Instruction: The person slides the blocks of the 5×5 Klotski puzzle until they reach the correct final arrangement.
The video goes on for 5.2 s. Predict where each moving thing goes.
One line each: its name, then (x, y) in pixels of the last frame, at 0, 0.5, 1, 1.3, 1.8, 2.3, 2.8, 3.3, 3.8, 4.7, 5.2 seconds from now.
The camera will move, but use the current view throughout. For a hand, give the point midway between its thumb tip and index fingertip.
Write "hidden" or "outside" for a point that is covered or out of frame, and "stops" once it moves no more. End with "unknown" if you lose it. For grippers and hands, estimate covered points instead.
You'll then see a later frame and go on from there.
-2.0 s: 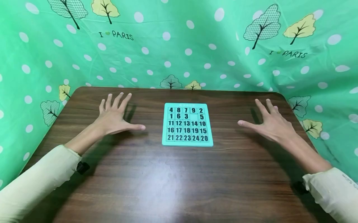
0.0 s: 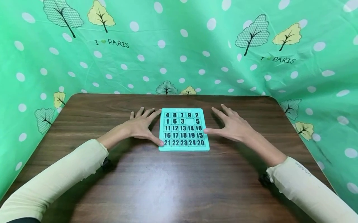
number 8 tile: (175, 115) (175, 115) (175, 115) (175, 115) (175, 115) (175, 115) (175, 115) (175, 115) (175, 115) (182, 114) hidden
right hand: (215, 119) (205, 123) (196, 126) (195, 126) (196, 133) (193, 129) (190, 127) unknown

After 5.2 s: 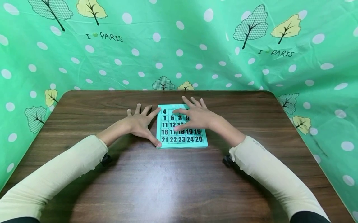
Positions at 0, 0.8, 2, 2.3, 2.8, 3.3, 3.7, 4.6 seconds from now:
number 4 tile: (164, 111) (171, 112) stops
number 6 tile: (172, 118) (172, 118) (172, 118) (172, 118) (172, 118) (172, 118) (169, 118) (164, 118)
right hand: (179, 121) (179, 121) (173, 125) (173, 122) (176, 123) (183, 130) (179, 130) (185, 130)

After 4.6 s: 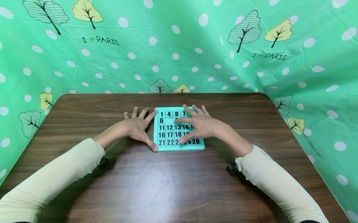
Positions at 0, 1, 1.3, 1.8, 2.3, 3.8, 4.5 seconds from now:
number 9 tile: (184, 120) (184, 120) (184, 120) (184, 120) (176, 120) stops
number 3 tile: (177, 121) (169, 120) stops
right hand: (182, 132) (180, 134) (185, 133) (194, 132) (187, 132) (192, 127) (200, 123)

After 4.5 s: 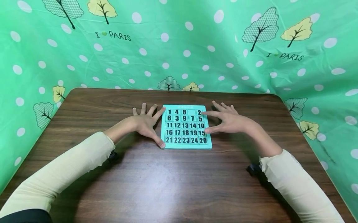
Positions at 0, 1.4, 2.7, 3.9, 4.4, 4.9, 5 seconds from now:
number 9 tile: (185, 118) (185, 118) (185, 118) (185, 118) (188, 118) (192, 118) (193, 118)
number 7 tile: (192, 118) (192, 118) hidden (201, 118) stops

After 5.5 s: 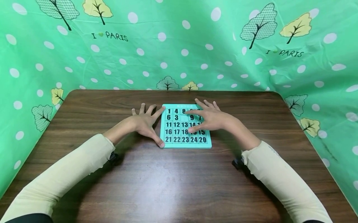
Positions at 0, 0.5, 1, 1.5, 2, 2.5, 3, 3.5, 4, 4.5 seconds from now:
number 8 tile: (184, 111) (184, 117) (184, 118) (184, 118) (184, 118) (184, 118) (184, 118) (184, 117) (191, 117) hidden
number 2 tile: (191, 111) (191, 111) (191, 111) (183, 111) stops
right hand: (193, 122) (193, 129) (201, 121) (194, 122) (200, 121) (203, 130) (200, 124) (194, 128) (200, 128) (193, 127)

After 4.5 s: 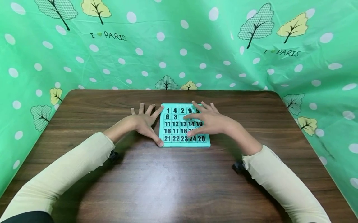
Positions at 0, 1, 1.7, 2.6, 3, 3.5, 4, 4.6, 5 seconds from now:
number 3 tile: (175, 117) (183, 117) stops
number 2 tile: (182, 111) (182, 111) (182, 111) (182, 111) (182, 111) (182, 111) (178, 111) (175, 111) (175, 111)
right hand: (192, 127) (192, 126) (184, 121) (183, 121) (184, 126) (189, 121) (187, 121) (189, 123) (191, 127)

